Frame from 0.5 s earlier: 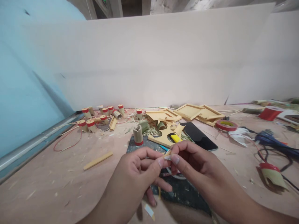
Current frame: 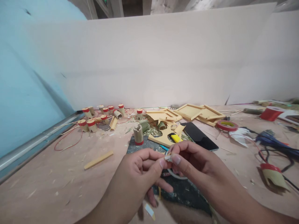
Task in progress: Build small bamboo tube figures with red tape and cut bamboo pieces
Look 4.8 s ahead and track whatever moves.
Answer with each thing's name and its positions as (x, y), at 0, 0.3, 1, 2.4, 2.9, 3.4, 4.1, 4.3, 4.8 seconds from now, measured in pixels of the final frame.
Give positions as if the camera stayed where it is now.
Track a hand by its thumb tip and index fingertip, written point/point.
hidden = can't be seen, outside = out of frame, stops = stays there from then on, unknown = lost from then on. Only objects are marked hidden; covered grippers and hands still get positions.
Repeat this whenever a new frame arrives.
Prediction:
thin white tape roll: (177, 169) (178, 169) (178, 168) (177, 168) (180, 169) (175, 163) (174, 157) (174, 161) (173, 157)
small cut bamboo piece: (168, 157) (168, 157) (169, 154) (169, 158) (168, 154) (168, 162) (170, 165) stops
left hand: (171, 158)/(169, 164) (173, 159)/(167, 163) (172, 160)/(165, 163) (167, 157)/(164, 163) (171, 155)/(160, 164) (177, 164)/(166, 171) (174, 164)/(167, 177) (172, 163)/(168, 176) (169, 163)/(164, 172)
right hand: (168, 152)/(171, 162) (169, 149)/(172, 160) (168, 151)/(172, 159) (168, 154)/(171, 161) (171, 149)/(172, 149) (166, 158)/(170, 169) (168, 155)/(171, 175) (165, 159)/(169, 172) (166, 161)/(166, 172)

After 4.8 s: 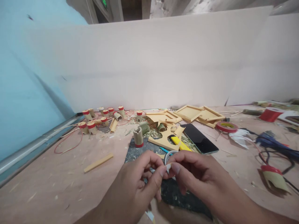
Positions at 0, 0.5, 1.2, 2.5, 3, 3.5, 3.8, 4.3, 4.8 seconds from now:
small cut bamboo piece: (168, 168) (166, 169) (166, 170) (165, 166) (166, 166) (164, 166) (162, 166) (164, 166) (166, 167)
left hand: (169, 166)/(164, 175) (165, 165)/(163, 173) (164, 172)/(162, 180) (166, 168)/(163, 169) (169, 168)/(162, 175) (165, 169)/(163, 174) (166, 156)/(160, 164) (166, 163)/(162, 170) (172, 166)/(162, 172)
right hand: (166, 164)/(166, 175) (163, 166)/(166, 177) (162, 170)/(166, 177) (161, 162)/(166, 173) (162, 165)/(168, 171) (164, 173)/(169, 179) (161, 172)/(168, 177) (162, 168)/(167, 174) (165, 170)/(169, 175)

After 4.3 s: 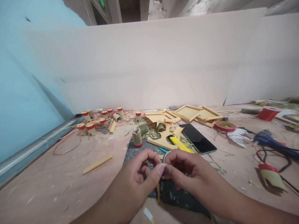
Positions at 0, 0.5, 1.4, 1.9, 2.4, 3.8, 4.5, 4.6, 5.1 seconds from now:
thin white tape roll: (171, 161) (171, 162) (172, 163) (174, 165) (170, 164) (177, 167) (177, 170) stops
small white tape strip: (162, 167) (163, 167) (166, 169) (165, 172) hidden hidden (154, 170) stops
left hand: (164, 164)/(160, 170) (170, 167)/(160, 172) (160, 168)/(164, 174) (160, 171)/(169, 175) (146, 157)/(145, 165) (157, 167)/(154, 182) (136, 132)/(130, 124) (142, 139)/(134, 126) (147, 141)/(140, 126)
right hand: (159, 169)/(165, 175) (162, 171)/(167, 175) (165, 170)/(168, 176) (168, 172)/(170, 181) (161, 163)/(167, 172) (167, 166)/(169, 175) (162, 155)/(169, 160) (162, 156)/(168, 160) (161, 158)/(168, 160)

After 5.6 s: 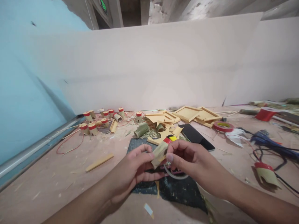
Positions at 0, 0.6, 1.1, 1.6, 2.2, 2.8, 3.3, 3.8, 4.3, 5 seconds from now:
bamboo tube with red tape: (161, 152) (163, 152) (164, 152) (165, 152) (164, 153) (164, 153) (164, 153) (164, 152) (167, 156) (169, 165)
small cut bamboo piece: hidden hidden (165, 164) (165, 164) (165, 167) (165, 167) (165, 166) (165, 164) (165, 163) (166, 176)
left hand: (161, 152)/(153, 155) (165, 160)/(164, 141) (165, 156)/(167, 142) (165, 156)/(168, 144) (167, 159)/(165, 141) (167, 158)/(164, 141) (169, 162)/(164, 141) (170, 161)/(165, 140) (169, 160)/(172, 147) (161, 164)/(162, 172)
right hand: (162, 156)/(168, 160) (167, 163)/(171, 166) (168, 160)/(172, 166) (169, 160)/(173, 167) (170, 161)/(174, 168) (170, 161)/(174, 169) (171, 161)/(172, 168) (171, 159)/(171, 162) (168, 142)/(164, 143) (165, 153)/(162, 147)

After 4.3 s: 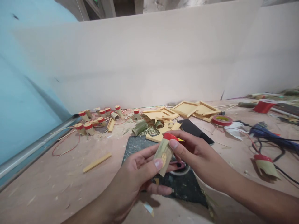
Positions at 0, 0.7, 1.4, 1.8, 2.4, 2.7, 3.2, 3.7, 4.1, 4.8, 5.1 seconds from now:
bamboo tube with red tape: (165, 154) (168, 163) (167, 165) (168, 166) (167, 167) (167, 167) (167, 165) (166, 164) (164, 166) (168, 141) (166, 148)
small cut bamboo piece: (164, 161) (164, 174) (164, 175) (164, 176) (165, 175) (166, 176) (167, 173) (168, 172) (166, 174) (169, 149) (166, 157)
left hand: (168, 157)/(171, 144) (159, 162)/(161, 170) (160, 163)/(159, 175) (161, 164)/(160, 177) (164, 158)/(157, 162) (166, 159)/(154, 159) (174, 181)/(158, 159) (174, 177)/(157, 157) (165, 156)/(152, 153) (149, 156)/(150, 162) (147, 202)/(150, 205)
right hand: (166, 139)/(162, 140) (163, 151)/(160, 144) (163, 153)/(157, 145) (163, 153)/(157, 146) (162, 150)/(156, 148) (162, 149)/(154, 145) (161, 148)/(154, 147) (162, 147)/(154, 143) (162, 148)/(155, 143) (165, 136)/(165, 129) (163, 147)/(162, 134)

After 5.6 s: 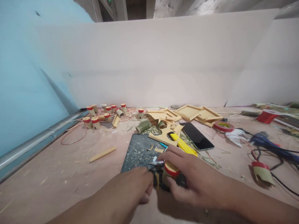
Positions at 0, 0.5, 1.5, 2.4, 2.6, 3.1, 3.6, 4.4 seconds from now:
thin white tape roll: (175, 163) (173, 165) (176, 158) (173, 154) (172, 154) (171, 155) (172, 155) (174, 156)
small cut bamboo piece with white tape: (151, 172) (153, 144) (165, 154) (168, 158) (168, 159) (167, 159) (168, 158) (168, 161)
left hand: (146, 196)/(146, 197) (156, 139)/(154, 143) (166, 152)/(164, 158) (169, 155)/(163, 164) (169, 155)/(163, 165) (169, 159)/(163, 165) (163, 157)/(165, 163) (164, 161)/(173, 158)
right hand: (172, 179)/(158, 167) (162, 202)/(152, 165) (163, 154)/(163, 160) (166, 161)/(170, 165) (166, 162)/(169, 166) (165, 164)/(168, 167) (165, 159)/(167, 164) (170, 158)/(167, 164)

